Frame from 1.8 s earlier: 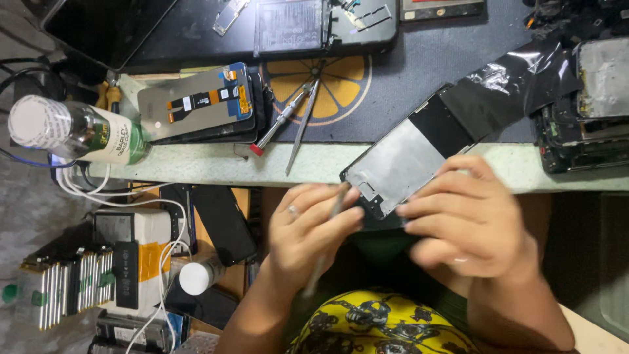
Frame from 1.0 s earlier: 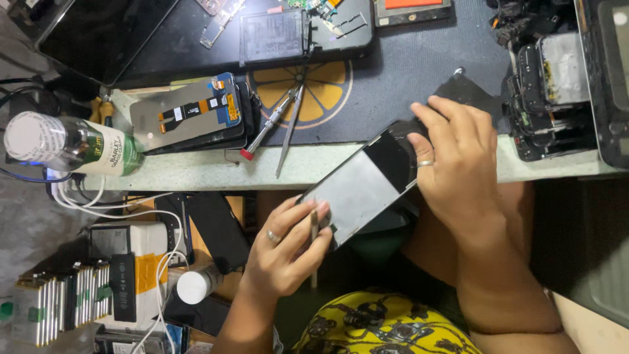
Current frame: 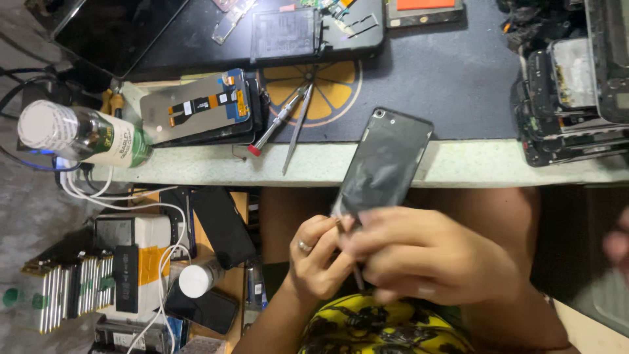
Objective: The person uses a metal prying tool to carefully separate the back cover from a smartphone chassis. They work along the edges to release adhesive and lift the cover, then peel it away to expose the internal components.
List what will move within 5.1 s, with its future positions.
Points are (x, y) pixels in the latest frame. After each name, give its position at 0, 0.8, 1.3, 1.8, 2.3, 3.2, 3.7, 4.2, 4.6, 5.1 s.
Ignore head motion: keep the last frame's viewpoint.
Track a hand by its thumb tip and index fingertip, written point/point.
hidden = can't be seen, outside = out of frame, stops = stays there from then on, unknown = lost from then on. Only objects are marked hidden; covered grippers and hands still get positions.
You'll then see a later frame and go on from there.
black smartphone with film backing: (381, 172) (383, 171) (389, 173) (390, 174) (387, 176) (390, 175) (389, 176) (388, 175) (384, 180) (387, 187)
metal prying knife: (349, 251) (330, 195) (354, 189) (358, 170) (344, 155) (359, 185) (357, 194) (363, 175) (355, 176) (343, 185)
left hand: (359, 252)/(358, 238) (359, 170)/(356, 148) (366, 166)/(369, 143) (371, 137)/(371, 123) (369, 133)/(368, 119) (367, 151)/(368, 136) (370, 165)/(367, 145) (372, 148)/(374, 125) (367, 151)/(370, 131) (359, 170)/(367, 146)
right hand: (395, 300)/(395, 276) (373, 189)/(367, 148) (377, 194)/(376, 141) (374, 196)/(375, 141) (376, 196)/(377, 148) (378, 195)/(375, 146) (378, 195)/(375, 145) (376, 198)/(381, 151) (379, 201)/(378, 159) (380, 211)/(374, 170)

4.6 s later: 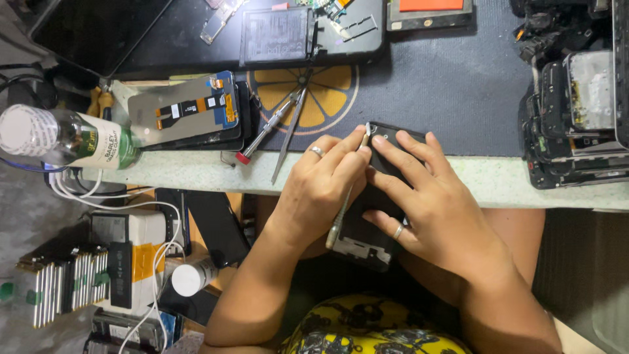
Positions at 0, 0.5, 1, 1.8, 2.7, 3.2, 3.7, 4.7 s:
black smartphone with film backing: (377, 197) (380, 205) (382, 203) (399, 201) stops
metal prying knife: (347, 192) (334, 201) (330, 200) (331, 209) (343, 205) (336, 208) (326, 215) (332, 188)
left hand: (361, 166)/(364, 147) (353, 185)/(360, 162) (352, 180)/(353, 162) (352, 190)/(354, 172) (363, 184)/(368, 161) (354, 190)/(358, 169) (348, 192)/(347, 175) (360, 170)/(360, 160)
right hand: (372, 218)/(373, 175) (372, 228)/(367, 186) (340, 226)/(363, 177) (378, 233)/(376, 187) (378, 234)/(376, 187) (375, 233)/(375, 187) stops

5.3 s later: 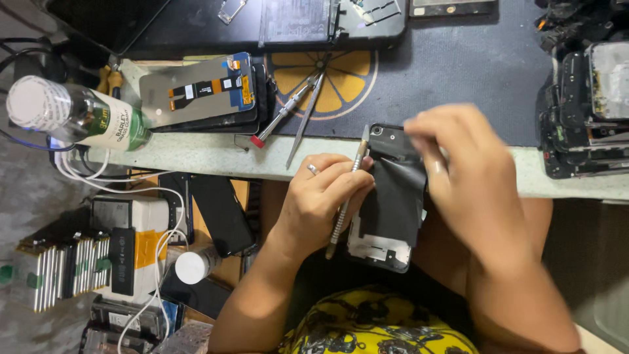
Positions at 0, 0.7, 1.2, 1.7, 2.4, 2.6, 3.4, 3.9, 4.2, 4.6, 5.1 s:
black smartphone with film backing: (389, 197) (387, 198) (389, 201) (387, 202) (384, 203) (383, 202) (382, 205) (382, 210) (384, 208) (402, 159) (405, 151)
metal prying knife: (347, 198) (351, 193) (350, 194) (352, 181) (390, 131) (390, 130) (388, 132) (359, 172) (329, 255) (350, 208) (348, 207)
left hand: (369, 186)/(367, 177) (365, 185)/(366, 176) (366, 179)/(367, 177) (376, 168)/(370, 160) (399, 124)/(399, 116) (406, 135)/(396, 116) (397, 127)/(396, 116) (346, 158)/(357, 142) (359, 274)/(337, 251) (360, 217)/(352, 206) (360, 200)/(356, 194)
right hand: (416, 140)/(414, 123) (395, 133)/(394, 124) (471, 139)/(476, 149) (437, 190)/(417, 160) (429, 193)/(416, 165) (426, 193)/(414, 166) (423, 196)/(413, 167) (420, 202)/(406, 171) (417, 204)/(410, 171) (434, 169)/(462, 136) (439, 182)/(447, 161)

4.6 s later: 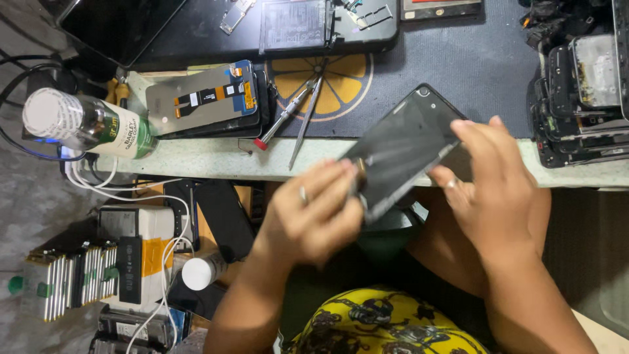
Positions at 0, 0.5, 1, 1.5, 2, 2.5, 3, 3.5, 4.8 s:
black smartphone with film backing: (398, 152) (400, 145) (396, 174) (416, 162) (415, 162) (422, 159) (423, 159) (425, 160) (424, 176)
metal prying knife: (349, 202) (347, 201) (387, 228) (340, 180) (333, 190) (360, 177) (353, 186) (369, 171) (308, 192)
left hand: (359, 210)/(351, 200) (359, 194)/(355, 189) (427, 269)/(404, 230) (352, 180)/(352, 171) (362, 176)/(350, 148) (374, 151)/(371, 134) (371, 154)/(368, 142) (377, 146)/(377, 132) (337, 181)/(335, 166)
right hand: (429, 161)/(455, 127) (436, 174)/(441, 152) (422, 194)/(459, 129) (447, 150)/(436, 132) (379, 185)/(399, 138) (386, 186)/(399, 137) (387, 185)/(400, 138) (388, 189)/(399, 139) (408, 217)/(393, 174)

